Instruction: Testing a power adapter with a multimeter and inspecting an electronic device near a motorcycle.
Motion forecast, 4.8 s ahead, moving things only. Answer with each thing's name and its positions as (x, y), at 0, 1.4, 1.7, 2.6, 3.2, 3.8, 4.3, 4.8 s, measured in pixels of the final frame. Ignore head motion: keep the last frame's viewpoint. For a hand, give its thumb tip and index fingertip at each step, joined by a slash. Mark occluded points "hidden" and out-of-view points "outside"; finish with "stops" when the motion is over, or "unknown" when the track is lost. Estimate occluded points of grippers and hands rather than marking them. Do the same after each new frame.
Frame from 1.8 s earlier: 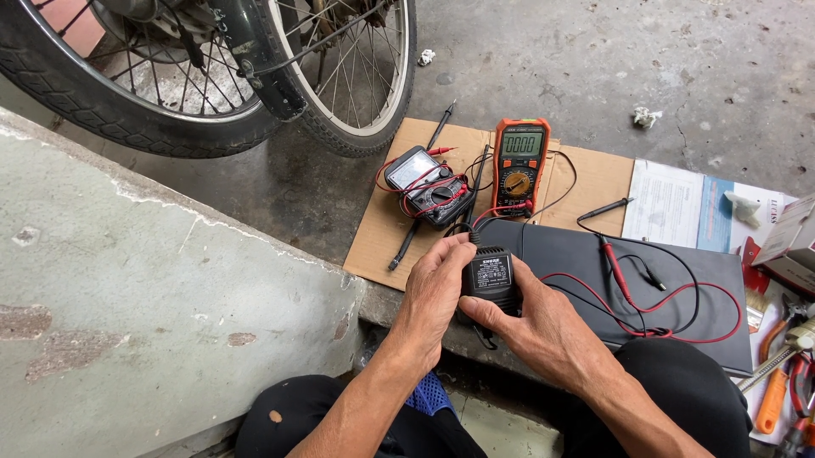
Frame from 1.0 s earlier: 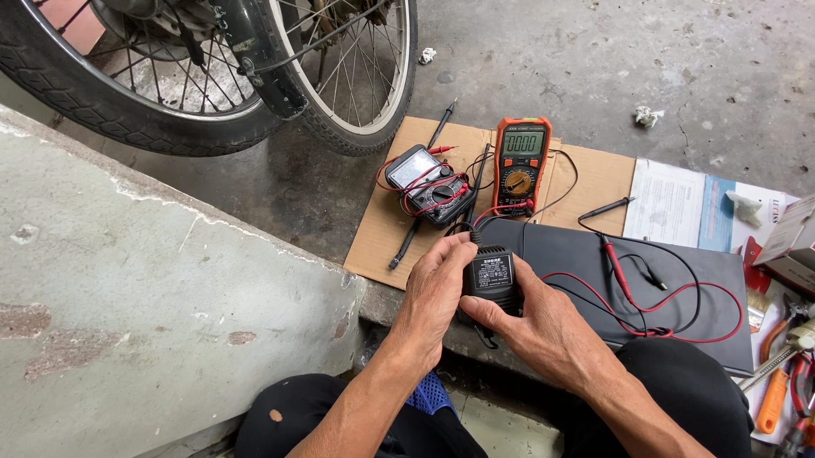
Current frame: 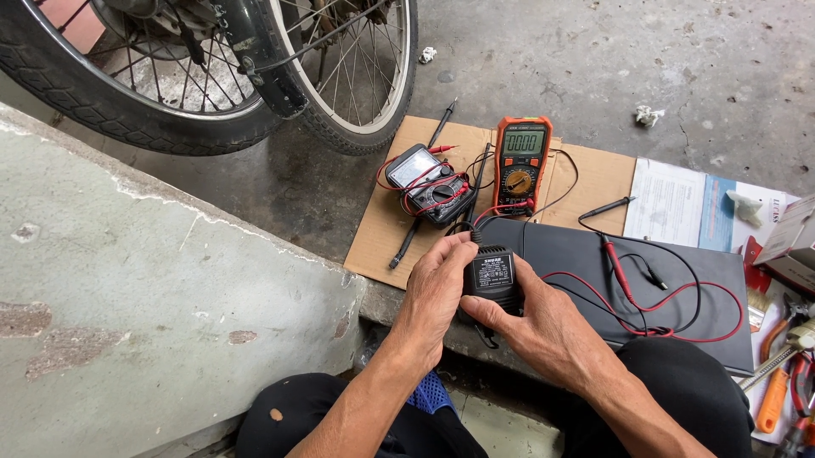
black power adapter with cord: (492, 279) (492, 278) (492, 278) (492, 278) (502, 267) (518, 255) (512, 254) (509, 255)
left hand: (470, 247)/(481, 237) (471, 247)/(481, 238) (471, 248)/(481, 237) (471, 249)/(481, 238) (501, 258)/(489, 222) (516, 255)/(498, 211) (509, 252)/(483, 212) (507, 250)/(484, 209)
right hand: (469, 297)/(479, 283) (469, 299)/(482, 283) (468, 298)/(482, 283) (468, 299)/(482, 282) (481, 289)/(483, 254) (507, 278)/(500, 244) (500, 277)/(514, 236) (495, 280)/(506, 238)

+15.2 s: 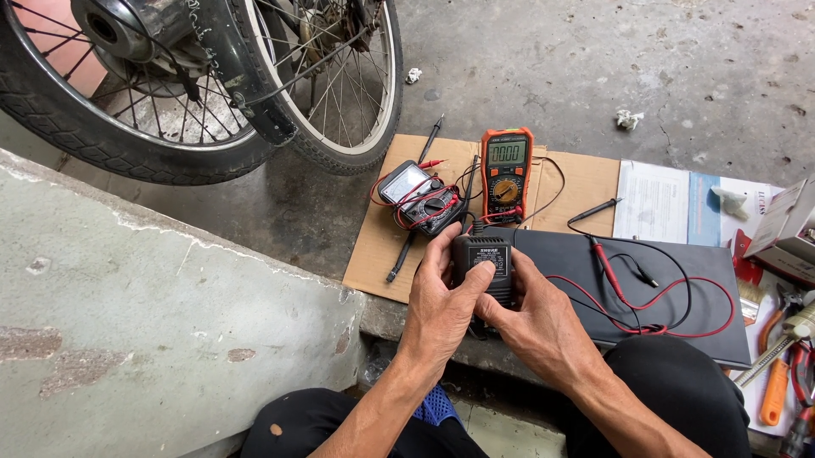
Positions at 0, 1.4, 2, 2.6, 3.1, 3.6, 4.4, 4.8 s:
black power adapter with cord: (483, 268) (482, 269) (482, 268) (468, 258) (385, 207) hidden (316, 328) (426, 427)
left hand: (486, 266)/(463, 225) (486, 266)/(462, 226) (487, 268)/(461, 226) (459, 247)/(442, 225) (362, 206)/(356, 170) unknown
right hand: (475, 294)/(477, 267) (476, 296)/(476, 262) (477, 296)/(475, 262) (462, 298)/(469, 246) (525, 339)/(521, 295) (565, 262)/(555, 250) unknown

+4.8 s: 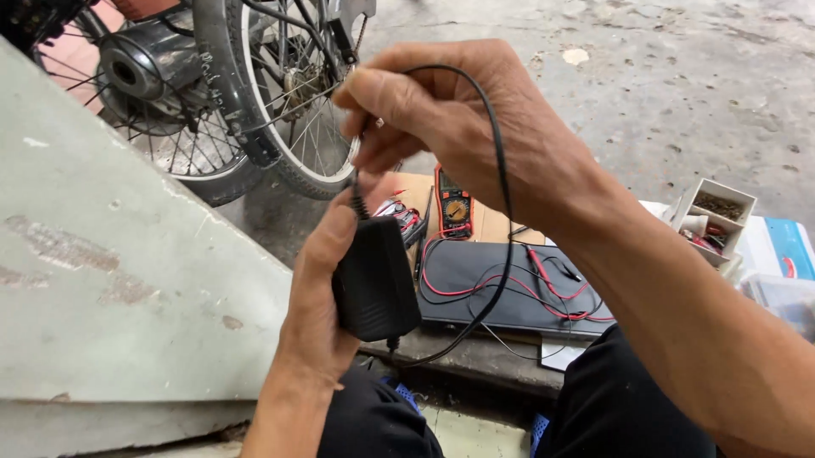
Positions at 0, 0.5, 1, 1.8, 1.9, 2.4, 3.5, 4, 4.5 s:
black power adapter with cord: (376, 280) hidden hidden (298, 337) (306, 316) (291, 310) (329, 295) (363, 284) (369, 300)
right hand: (356, 86)/(344, 123) (355, 289)/(343, 282) (274, 328)/(275, 322) (267, 313)/(259, 307) (292, 295)/(291, 294) (265, 305)/(276, 285) (300, 278)/(313, 265) (340, 268)/(354, 259) (345, 292)/(369, 271)

